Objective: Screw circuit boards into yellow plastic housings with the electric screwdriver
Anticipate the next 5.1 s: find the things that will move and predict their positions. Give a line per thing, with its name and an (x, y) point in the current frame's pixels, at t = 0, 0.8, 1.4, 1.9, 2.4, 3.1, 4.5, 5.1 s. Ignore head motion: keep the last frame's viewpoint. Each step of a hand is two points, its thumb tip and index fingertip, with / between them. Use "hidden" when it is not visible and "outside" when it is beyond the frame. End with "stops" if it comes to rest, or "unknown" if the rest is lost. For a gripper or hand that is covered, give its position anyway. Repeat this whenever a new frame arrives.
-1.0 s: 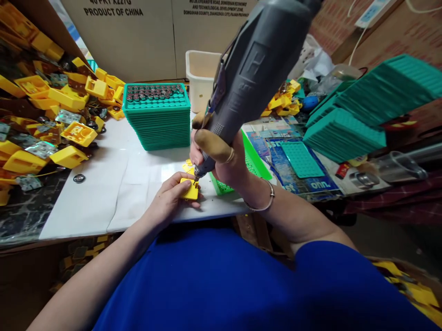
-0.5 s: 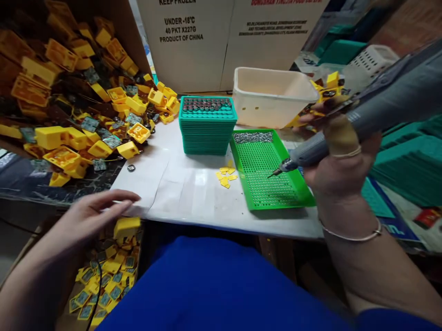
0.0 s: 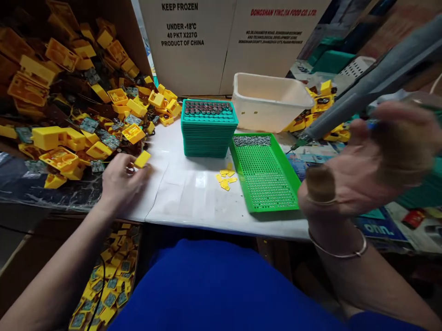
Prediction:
yellow plastic housing: (142, 160) (183, 207) (184, 199) (194, 204) (212, 197) (206, 189) stops
small circuit board with wired buzzer: hidden (186, 193) (199, 191) (199, 189) (220, 182) (215, 172) (214, 198) (222, 194)
left hand: (148, 166)/(141, 166) (178, 219)/(184, 216) (191, 209)/(186, 192) (201, 211)/(194, 198) (222, 209)/(218, 191) (211, 195)/(207, 179) (213, 183)/(209, 178) (219, 192)/(211, 183)
right hand: (306, 168)/(318, 124) (183, 183)/(183, 188) (217, 195)/(215, 190) (217, 195)/(215, 196) (221, 203)/(217, 201) (225, 195)/(218, 186) (213, 218)/(205, 206) (233, 206)/(219, 205)

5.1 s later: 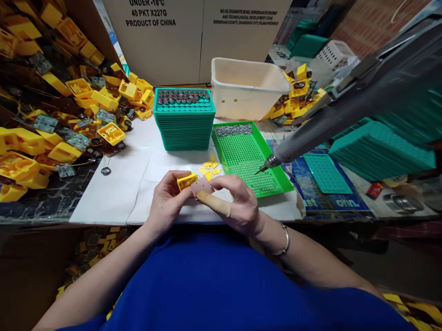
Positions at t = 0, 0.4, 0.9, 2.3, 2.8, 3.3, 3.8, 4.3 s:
grey electric screwdriver: (356, 103) (356, 103) (356, 103) (356, 103) (356, 103) (358, 65) (321, 93) (345, 80)
yellow plastic housing: (187, 182) (190, 184) (191, 186) (198, 185) (201, 188) (216, 185) stops
small circuit board with wired buzzer: (201, 188) (192, 204) (194, 198) (198, 186) (201, 188) (216, 185) stops
left hand: (199, 186)/(191, 178) (194, 186)/(190, 174) (199, 190)/(194, 178) (198, 192)/(205, 175) (200, 188)/(204, 177) (215, 186)/(217, 176) stops
right hand: (213, 199)/(198, 200) (202, 216)/(194, 214) (203, 206)/(194, 199) (199, 187)/(198, 187) unknown

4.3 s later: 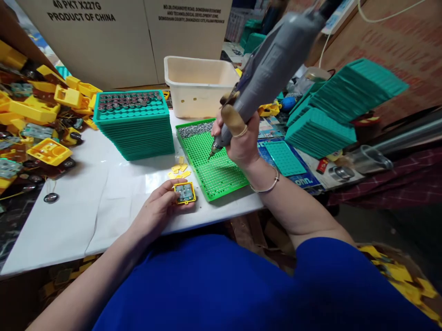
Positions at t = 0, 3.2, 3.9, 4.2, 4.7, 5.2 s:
grey electric screwdriver: (264, 81) (234, 96) (278, 83) stops
yellow plastic housing: (184, 193) (185, 191) (143, 190) (158, 196) (147, 199) (148, 201)
left hand: (184, 193)/(187, 182) (187, 190)/(186, 179) (151, 184)/(152, 182) (159, 196)/(163, 182) (151, 205)/(150, 187) (161, 207)/(148, 186)
right hand: (222, 105)/(219, 120) (175, 160)/(177, 150) (233, 144)/(217, 116) (155, 101)/(147, 106) (144, 100)/(143, 106) (146, 192)/(147, 190)

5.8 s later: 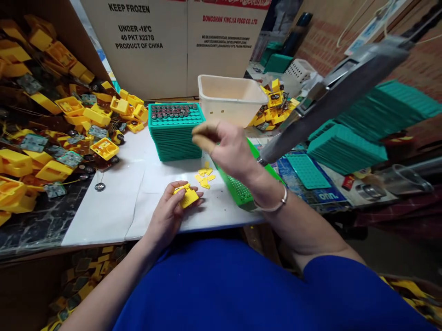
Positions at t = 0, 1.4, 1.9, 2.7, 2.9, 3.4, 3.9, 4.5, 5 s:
yellow plastic housing: (186, 195) (146, 177) (136, 193) (132, 200) (132, 201) (160, 202) (167, 201) (159, 205) (157, 203)
silver button cell battery: hidden (167, 183) (164, 182) hidden hidden hidden (165, 197) hidden hidden
left hand: (187, 190)/(186, 185) (155, 183)/(153, 165) (142, 199)/(135, 182) (139, 205)/(131, 188) (139, 206)/(131, 190) (169, 209)/(161, 188) (175, 207)/(167, 187) (160, 202)/(158, 194) (166, 208)/(155, 191)
right hand: (192, 140)/(188, 137) (183, 186)/(186, 187) (171, 181)/(170, 185) (168, 186)/(167, 189) (166, 185)/(166, 188) (164, 198)/(162, 200) (169, 197)/(162, 197) (165, 182)/(162, 184) (162, 200)/(161, 198)

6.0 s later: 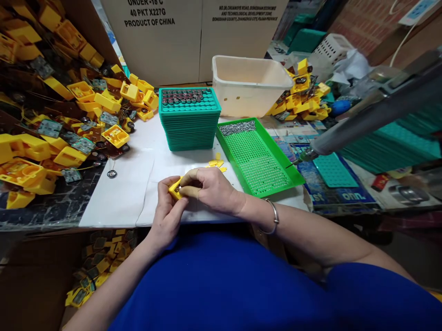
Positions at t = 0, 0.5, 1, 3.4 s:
yellow plastic housing: (178, 189) (176, 190) (188, 195) (210, 193)
left hand: (187, 195)/(180, 181) (186, 196)/(179, 181) (190, 197)/(192, 186) (211, 190)/(215, 183)
right hand: (181, 190)/(179, 190) (180, 190)/(179, 189) (189, 188)/(196, 180) (355, 143)/(324, 121)

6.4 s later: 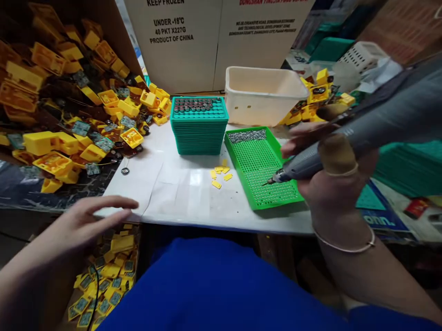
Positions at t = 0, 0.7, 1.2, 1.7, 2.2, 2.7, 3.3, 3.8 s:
grey electric screwdriver: (363, 131) (398, 84) stops
yellow plastic housing: (132, 138) (153, 169) (166, 209) (167, 205) (180, 206) (189, 201) (212, 196) (199, 196)
small circuit board with wired buzzer: hidden (161, 165) (165, 188) (171, 186) (184, 188) (186, 186) (196, 182) (206, 178)
left hand: (137, 210)/(141, 207) (159, 177)/(155, 181) (171, 218)/(171, 222) (172, 215)/(170, 218) (181, 218)/(180, 204) (189, 210)/(183, 196) (215, 206)/(207, 186) (209, 202)/(201, 186)
right hand: (327, 128)/(308, 132) (266, 187)/(334, 153) (163, 178)/(162, 180) (162, 166)/(158, 162) (206, 196)/(208, 195) (204, 193)/(202, 192) (211, 201)/(209, 201) (224, 192)/(218, 182)

